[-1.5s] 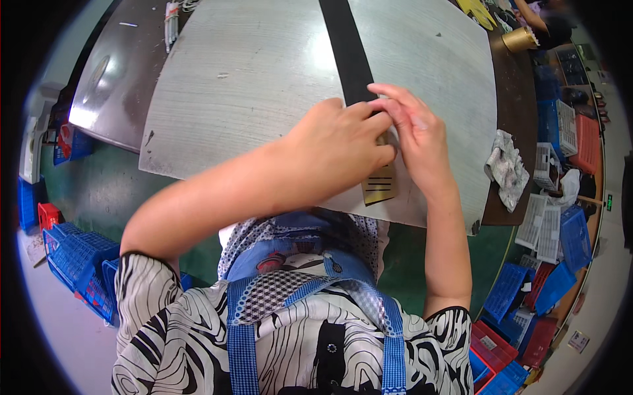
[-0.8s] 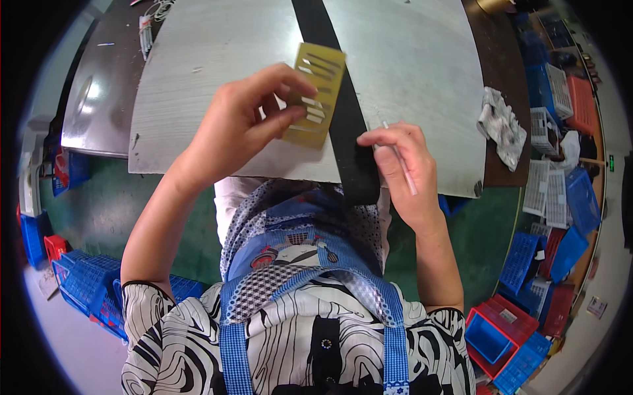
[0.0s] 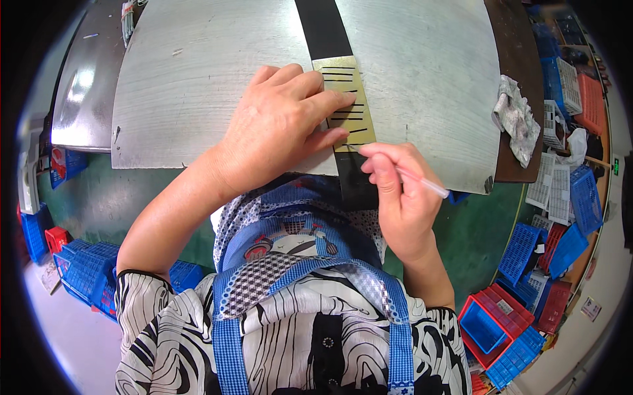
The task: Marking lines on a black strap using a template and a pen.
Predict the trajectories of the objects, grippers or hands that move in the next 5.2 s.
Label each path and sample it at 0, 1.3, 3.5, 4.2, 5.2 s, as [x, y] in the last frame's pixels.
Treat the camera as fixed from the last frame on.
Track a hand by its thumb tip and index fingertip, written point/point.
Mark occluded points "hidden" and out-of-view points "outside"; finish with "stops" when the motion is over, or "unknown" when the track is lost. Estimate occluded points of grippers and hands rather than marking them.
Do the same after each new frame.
yellow slotted template: [345, 103] [348, 105] [298, 4] [327, 30] [333, 32]
thin translucent pen: [401, 171] [401, 119] [422, 62] [403, 67] [397, 35]
left hand: [332, 132]/[350, 100] [337, 140]/[343, 68] [294, 42]/[305, 13] [316, 58]/[331, 31] [324, 64]/[323, 15]
right hand: [377, 154]/[370, 152] [375, 108]/[368, 113] [424, 47]/[394, 53] [384, 51]/[362, 60] [367, 26]/[363, 35]

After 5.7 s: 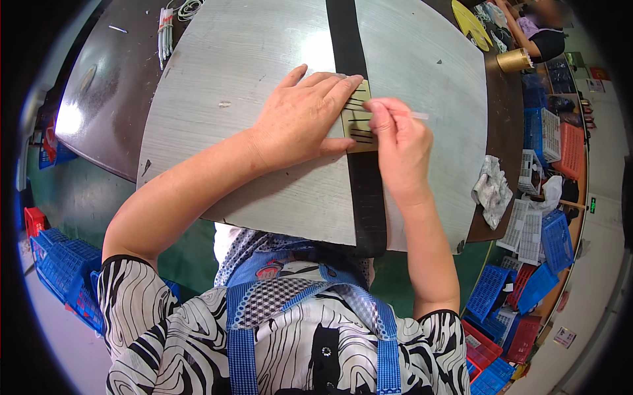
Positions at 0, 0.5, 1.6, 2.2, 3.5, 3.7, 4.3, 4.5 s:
yellow slotted template: [359, 117] [358, 115] [358, 117] [345, 162] [366, 180] [367, 183] stops
thin translucent pen: [396, 112] [392, 105] [386, 82] [379, 109] [401, 241] [418, 233] [411, 210] [398, 211]
long black strap: [360, 133] [360, 133] [360, 133] [349, 114] [378, 183] stops
left hand: [345, 138]/[360, 76] [346, 142]/[360, 86] [343, 150]/[348, 122] [331, 142]/[358, 132] [350, 202]/[372, 184] [351, 203]/[373, 184] [351, 204]/[372, 163] [351, 206]/[374, 159]
right hand: [377, 104]/[371, 109] [379, 95]/[372, 101] [368, 73]/[365, 79] [364, 106]/[356, 86] [386, 228]/[378, 224] [398, 220]/[396, 217] [391, 200]/[388, 200] [386, 199]/[383, 198]

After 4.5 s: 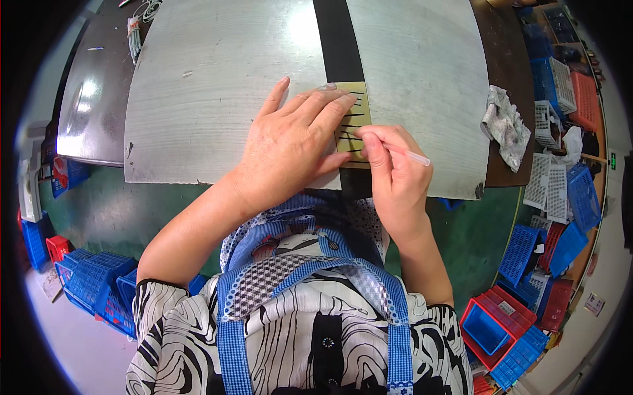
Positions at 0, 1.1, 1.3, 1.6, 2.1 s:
thin translucent pen: [391, 147] [402, 107] [399, 100] [395, 95] [414, 89]
left hand: [339, 152]/[351, 94] [337, 159]/[348, 127] stops
right hand: [373, 135]/[371, 136] [370, 97]/[369, 102] [373, 92]/[372, 96] [374, 87]/[372, 92] [390, 81]/[385, 86]

